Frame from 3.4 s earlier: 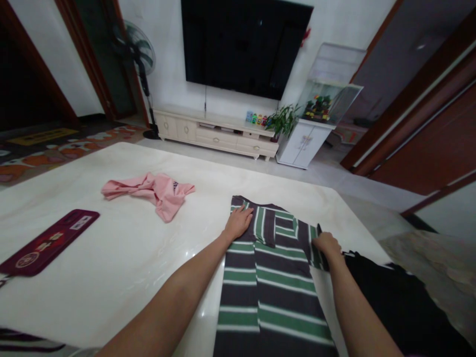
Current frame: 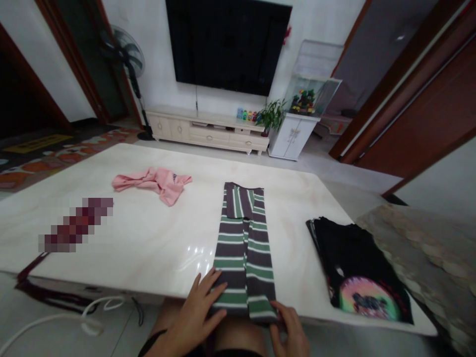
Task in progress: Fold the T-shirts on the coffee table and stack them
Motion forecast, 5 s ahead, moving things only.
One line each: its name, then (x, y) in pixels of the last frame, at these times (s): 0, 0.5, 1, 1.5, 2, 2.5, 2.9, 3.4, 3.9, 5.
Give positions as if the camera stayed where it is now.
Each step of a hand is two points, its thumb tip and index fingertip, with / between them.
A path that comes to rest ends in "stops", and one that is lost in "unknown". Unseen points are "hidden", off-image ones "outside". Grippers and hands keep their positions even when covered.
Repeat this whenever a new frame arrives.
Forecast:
green and grey striped T-shirt: (244, 248) (238, 270) (222, 326) (240, 252) (241, 237) (237, 274) (239, 257) (243, 280) (240, 266) (387, 313)
left hand: (224, 313)/(231, 282) (207, 307)/(227, 296) (206, 335)/(216, 338) (227, 216)/(225, 218) (230, 204)/(230, 201) (214, 260)/(223, 251) (261, 284)/(256, 256) (237, 248)/(241, 236) (235, 251)/(242, 240) (352, 329)/(334, 265)
right hand: (276, 318)/(270, 302) (275, 325)/(260, 293) (283, 333)/(270, 314) (258, 222)/(256, 218) (265, 210)/(267, 208) (269, 271)/(263, 264) (267, 226)/(270, 223) (247, 288)/(243, 285) (243, 278)/(254, 261) (389, 296)/(387, 274)

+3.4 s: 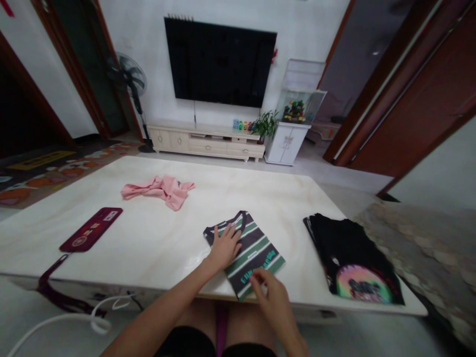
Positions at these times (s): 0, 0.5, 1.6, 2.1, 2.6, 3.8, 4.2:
green and grey striped T-shirt: (247, 253) (244, 248) (360, 267) (351, 254) (344, 240) (358, 269) (358, 269)
pink T-shirt with lettering: (163, 189) (163, 189) (163, 189) (163, 189) (165, 189) (281, 278) (280, 263)
left hand: (241, 244)/(243, 234) (239, 247)/(244, 238) (338, 293)/(324, 248) (310, 275)/(305, 267) (182, 201)/(177, 196) (225, 241)/(233, 239) (233, 237)/(235, 246)
right hand: (251, 278)/(248, 277) (247, 273)/(257, 257) (372, 272)/(372, 256) (345, 233)/(348, 224) (329, 228)/(332, 223) (297, 259)/(296, 251) (299, 180)/(304, 166)

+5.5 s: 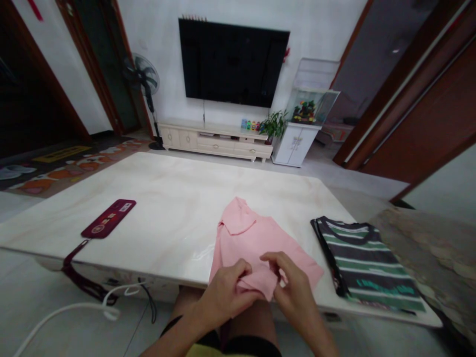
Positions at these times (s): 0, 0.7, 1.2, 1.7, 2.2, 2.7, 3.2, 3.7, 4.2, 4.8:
pink T-shirt with lettering: (257, 250) (251, 309) (294, 146) (240, 243) (243, 241) (242, 234) (239, 233) (240, 228) (239, 230) (234, 230)
left hand: (252, 288)/(251, 281) (171, 344)/(176, 339) (169, 132)/(173, 124) (197, 260)/(202, 254) (226, 214)/(223, 205) unknown

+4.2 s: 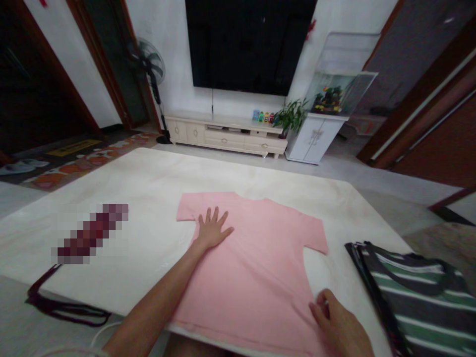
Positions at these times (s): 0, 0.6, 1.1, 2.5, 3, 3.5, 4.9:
pink T-shirt with lettering: (251, 270) (245, 265) (248, 262) (269, 268) (264, 268) (262, 271) (247, 269)
left hand: (232, 228)/(227, 212) (228, 223)/(222, 207) (192, 202)/(183, 193) (266, 206)/(263, 204) (248, 205)/(244, 197) (249, 209)/(245, 198) (240, 204)/(241, 194)
right hand: (315, 298)/(319, 306) (274, 243)/(280, 229) (188, 282)/(186, 265) (248, 312)/(243, 310) (244, 298)/(237, 287) (234, 325)/(225, 315) (289, 307)/(287, 302)

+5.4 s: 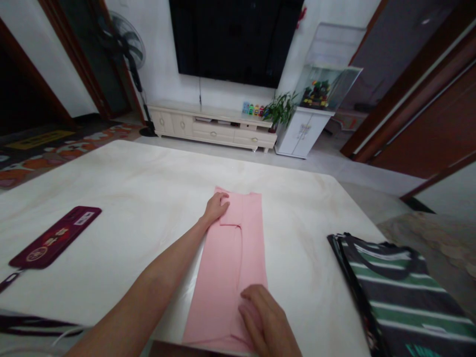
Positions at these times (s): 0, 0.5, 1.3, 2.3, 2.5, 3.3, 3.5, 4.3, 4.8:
pink T-shirt with lettering: (232, 266) (234, 265) (229, 264) (231, 307) outside (235, 281) (237, 274) (253, 280) (257, 290)
left hand: (227, 203)/(228, 196) (264, 217)/(260, 203) (239, 207)/(225, 193) outside outside (208, 239)/(210, 236) (210, 232)/(215, 226) (237, 296)/(245, 280) (243, 294)/(245, 287)
right hand: (244, 307)/(239, 297) (243, 293)/(242, 265) (242, 299)/(239, 272) outside outside (255, 239)/(258, 234) (265, 234)/(268, 235) (291, 269)/(285, 260) (273, 325)/(272, 331)

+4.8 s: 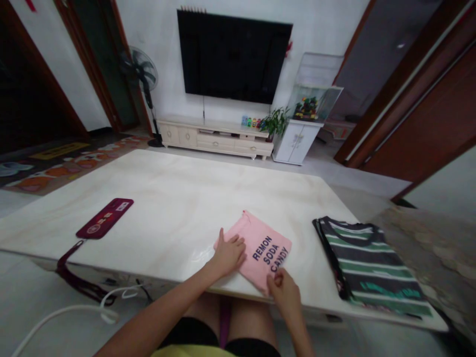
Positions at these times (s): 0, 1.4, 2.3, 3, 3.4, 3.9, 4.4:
green and grey striped T-shirt: (367, 264) (367, 264) (367, 264) hidden hidden (189, 195) (136, 199)
pink T-shirt with lettering: (257, 252) (247, 266) (382, 251) hidden hidden (181, 172) (107, 199)
stack of folded dark T-shirts: (331, 260) (331, 260) (331, 260) hidden hidden (230, 181) (177, 196)
left hand: (246, 253)/(248, 250) (221, 298)/(217, 281) (372, 288)/(344, 243) (228, 312)/(229, 315) (212, 303)/(216, 305) (170, 258)/(175, 253) (161, 223)/(165, 220)
right hand: (269, 275)/(268, 280) (272, 266)/(276, 260) (406, 258)/(410, 256) unknown

